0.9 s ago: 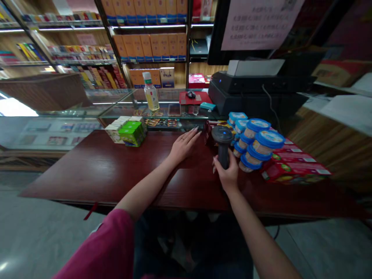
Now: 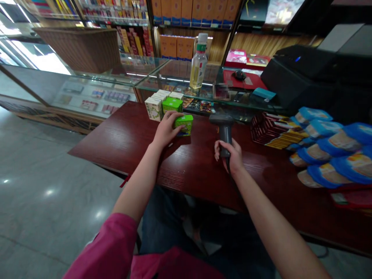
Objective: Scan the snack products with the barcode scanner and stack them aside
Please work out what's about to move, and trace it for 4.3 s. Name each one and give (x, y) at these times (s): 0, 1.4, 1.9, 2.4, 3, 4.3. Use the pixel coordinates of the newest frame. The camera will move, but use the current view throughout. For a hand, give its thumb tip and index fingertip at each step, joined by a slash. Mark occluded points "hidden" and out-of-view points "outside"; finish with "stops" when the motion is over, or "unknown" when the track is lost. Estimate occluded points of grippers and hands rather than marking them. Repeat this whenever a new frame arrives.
black handheld barcode scanner: (224, 129) (257, 140) (290, 157) (295, 155) (235, 130) (232, 130)
green snack box: (184, 125) (201, 132) hidden hidden (289, 141) (289, 141)
green snack box: (171, 106) (171, 106) (171, 106) (171, 106) (173, 108) (194, 117)
left hand: (182, 126)/(183, 114) (198, 136)/(197, 123) (261, 154)/(257, 147) unknown
right hand: (220, 141)/(221, 143) (251, 158)/(253, 156) (276, 176)/(292, 163) (280, 175)/(294, 161) (233, 144)/(232, 144) (238, 133)/(226, 137)

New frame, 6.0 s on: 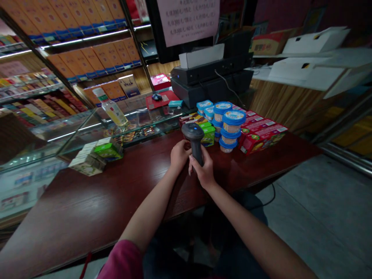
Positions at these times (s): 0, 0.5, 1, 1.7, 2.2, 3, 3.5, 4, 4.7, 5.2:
black handheld barcode scanner: (194, 137) (148, 145) (141, 149) (146, 147) (148, 146) (175, 137) (216, 141) (181, 144) (142, 147) (145, 148)
green snack box: (109, 151) (109, 151) (113, 152) (127, 152) (126, 152) (145, 157) (203, 147) (214, 138) (210, 141) (210, 141)
left hand: (190, 147)/(190, 147) (110, 160)/(101, 147) (115, 160)/(112, 148) (128, 158)/(120, 154) (127, 157)/(119, 150) (145, 160)/(136, 154) (202, 154)/(196, 145) (198, 150)/(194, 143) (115, 152)/(107, 138) (117, 150)/(112, 142)
right hand: (188, 156)/(192, 146) (149, 156)/(156, 155) (144, 159)/(147, 157) (147, 160)/(153, 159) (149, 156)/(156, 157) (175, 155)/(180, 148) (213, 161)/(216, 150) unknown

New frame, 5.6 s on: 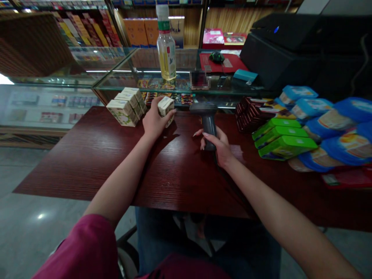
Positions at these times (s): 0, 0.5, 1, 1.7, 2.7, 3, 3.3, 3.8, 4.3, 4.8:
black handheld barcode scanner: (207, 117) (199, 121) (194, 126) (216, 117) (257, 124) (258, 124) (226, 124) (181, 124) (203, 120) (212, 117)
cream-white snack carton: (166, 109) (171, 113) (172, 112) (172, 110) (235, 124) (256, 129) stops
cream-white snack carton: (121, 113) (121, 113) (121, 113) (121, 113) (121, 113) (121, 113) (121, 113) (121, 111) (164, 112) (180, 118)
left hand: (170, 113)/(162, 98) (174, 122)/(171, 109) unknown
right hand: (202, 133)/(204, 131) (198, 141)/(199, 136) (195, 143)/(196, 140) (211, 131)/(214, 131) (240, 150)/(258, 132) (241, 148)/(255, 134) (220, 145)/(222, 141) (183, 137)/(185, 137) (201, 130)/(204, 131) (208, 125)/(211, 129)

